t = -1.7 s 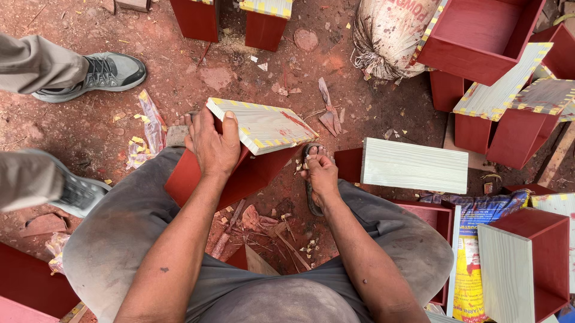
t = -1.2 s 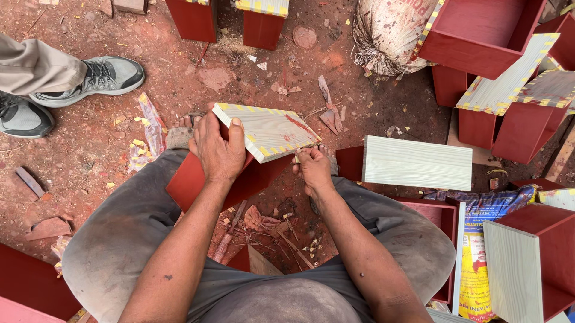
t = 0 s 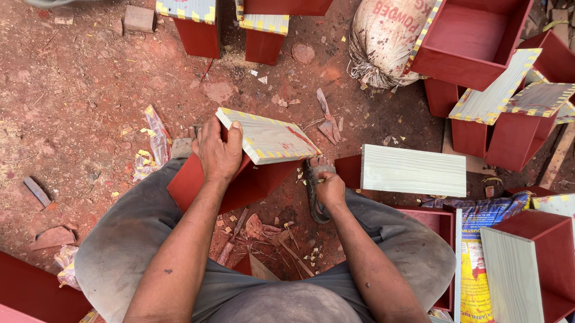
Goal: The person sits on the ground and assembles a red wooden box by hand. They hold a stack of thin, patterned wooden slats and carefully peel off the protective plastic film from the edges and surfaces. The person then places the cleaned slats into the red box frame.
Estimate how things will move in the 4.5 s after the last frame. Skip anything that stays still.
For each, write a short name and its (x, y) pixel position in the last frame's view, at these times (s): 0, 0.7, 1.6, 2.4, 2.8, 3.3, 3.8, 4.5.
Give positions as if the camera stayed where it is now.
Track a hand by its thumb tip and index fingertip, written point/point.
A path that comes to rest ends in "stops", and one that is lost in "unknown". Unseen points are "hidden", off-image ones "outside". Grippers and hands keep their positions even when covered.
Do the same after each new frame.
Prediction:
red wooden drawer with grey taped front panel: (247, 160) (245, 176) (247, 187) (243, 166) (243, 156) (236, 190) (229, 245) outside
left hand: (237, 127)/(222, 117) (246, 146)/(235, 124) (280, 222)/(256, 168) (247, 163)/(207, 121) (246, 152)/(202, 111) (229, 195)/(237, 169) (190, 255)/(185, 234) outside
right hand: (321, 183)/(317, 177) (321, 180)/(318, 172) (264, 210)/(286, 176) (297, 193)/(313, 173) (295, 176)/(308, 158) (299, 185)/(299, 175) (303, 208)/(299, 194) (385, 298)/(378, 254)

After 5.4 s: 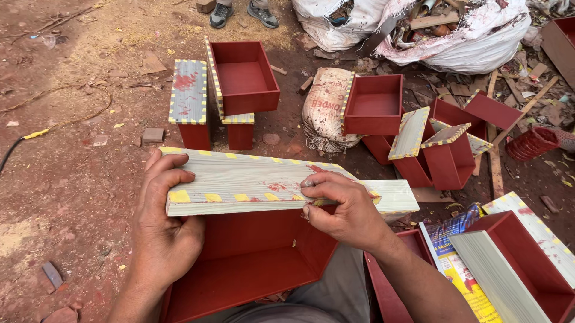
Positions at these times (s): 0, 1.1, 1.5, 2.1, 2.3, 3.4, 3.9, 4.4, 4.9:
red wooden drawer with grey taped front panel: (261, 229) (259, 223) (258, 223) (257, 226) (256, 228) (254, 231) (261, 223) (269, 217) (264, 226)
left hand: (192, 206)/(190, 177) (200, 213)/(193, 181) (200, 217)/(192, 183) (200, 219)/(193, 185) (200, 221)/(191, 187) (199, 226)/(189, 192) (203, 214)/(196, 181) (210, 210)/(203, 179) (208, 215)/(202, 183)
right hand: (309, 208)/(305, 193) (310, 210)/(312, 204) (311, 211)/(313, 206) (312, 214)/(308, 209) (314, 215)/(308, 209) (309, 222)/(307, 212) (314, 213)/(310, 205) (319, 207)/(312, 202) (316, 211)/(318, 203)

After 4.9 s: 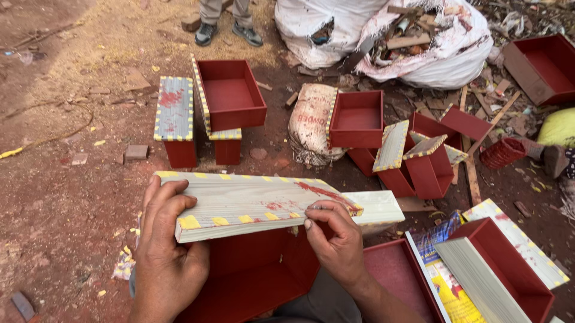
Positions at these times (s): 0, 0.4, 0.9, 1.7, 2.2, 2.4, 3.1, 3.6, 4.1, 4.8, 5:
left hand: (198, 232)/(192, 200) (198, 235)/(186, 202) (197, 239)/(184, 209) (193, 245)/(183, 211) (192, 244)/(183, 211) (191, 246)/(181, 213) (191, 245)/(182, 209) (194, 243)/(179, 208) (195, 242)/(177, 212) (195, 240)/(177, 211) (200, 241)/(174, 213)
right hand: (307, 222)/(309, 213) (306, 229)/(312, 221) (310, 232)/(313, 229) (309, 233)/(313, 231) (317, 233)/(319, 233) (309, 237)/(316, 230) (334, 230)/(332, 231) (333, 235)/(337, 222) (328, 227)/(327, 229) (334, 249)/(330, 242) (327, 238)/(329, 234)

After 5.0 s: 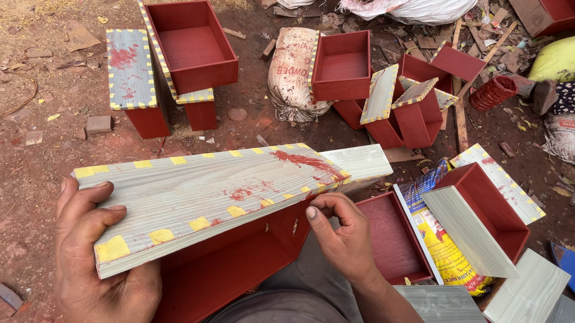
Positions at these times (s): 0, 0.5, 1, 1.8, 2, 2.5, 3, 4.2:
red wooden drawer with grey taped front panel: (220, 230) (219, 232) (220, 234) (218, 233) (219, 236) (219, 235) (217, 234) (206, 241)
strip of yellow-striped protective tape: hidden hidden (323, 189) (321, 189) (323, 193) (343, 203) (346, 193) (366, 195)
left hand: (159, 232)/(116, 206) (164, 232)/(121, 215) (169, 240)/(117, 218) (159, 234)/(114, 216) (164, 242)/(112, 218) (165, 237)/(114, 218) (151, 242)/(103, 228) (123, 233)/(99, 239)
right hand: (310, 211)/(312, 207) (313, 205)/(315, 206) (316, 207)/(316, 205) (311, 202)/(312, 204) (320, 205)/(319, 207) (361, 216)/(361, 219) (374, 213)/(376, 196) (385, 204)/(383, 207)

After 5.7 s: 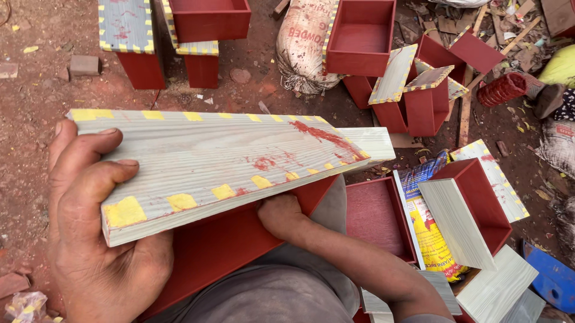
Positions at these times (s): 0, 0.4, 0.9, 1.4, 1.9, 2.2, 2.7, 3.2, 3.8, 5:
red wooden drawer with grey taped front panel: (229, 197) (223, 203) (238, 202) (242, 190) (285, 165) (303, 157) (283, 181) (285, 179) (296, 182) (296, 200)
left hand: (159, 200)/(124, 167) (153, 203)/(112, 163) (158, 191)/(131, 149) (152, 199)/(106, 171) (155, 113)/(114, 77) (201, 123)/(190, 88) (208, 143)/(206, 115) (206, 122)/(188, 92) (256, 151)/(239, 106) (330, 172)/(321, 142)
right hand: (266, 209)/(265, 203) (316, 234)/(316, 230) (366, 219)/(367, 202) (356, 106)/(322, 100) (498, 86)/(438, 67) (462, 106)/(434, 80) (389, 129)/(378, 119) (381, 143)/(380, 129) (363, 143)/(368, 125) (333, 165)/(336, 155)

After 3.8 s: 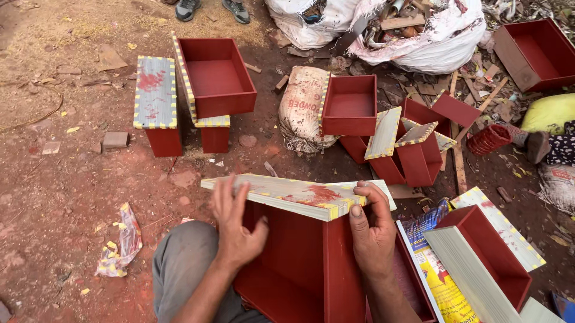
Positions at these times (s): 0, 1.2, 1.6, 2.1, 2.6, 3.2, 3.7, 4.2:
red wooden drawer with grey taped front panel: (296, 247) (294, 265) (292, 262) (292, 261) (289, 261) (287, 262) stops
left hand: (261, 219)/(244, 181) (321, 236)/(312, 210) (323, 234)/(314, 210) (323, 232)/(315, 209) (320, 230)/(312, 207) (317, 226)/(307, 203) stops
right hand: (353, 207)/(356, 191) (325, 229)/(326, 221) (329, 226)/(330, 219) (326, 224)/(328, 218) (327, 226)/(324, 215) (322, 229)/(326, 213) (321, 227)/(325, 222) (324, 223)/(332, 219)

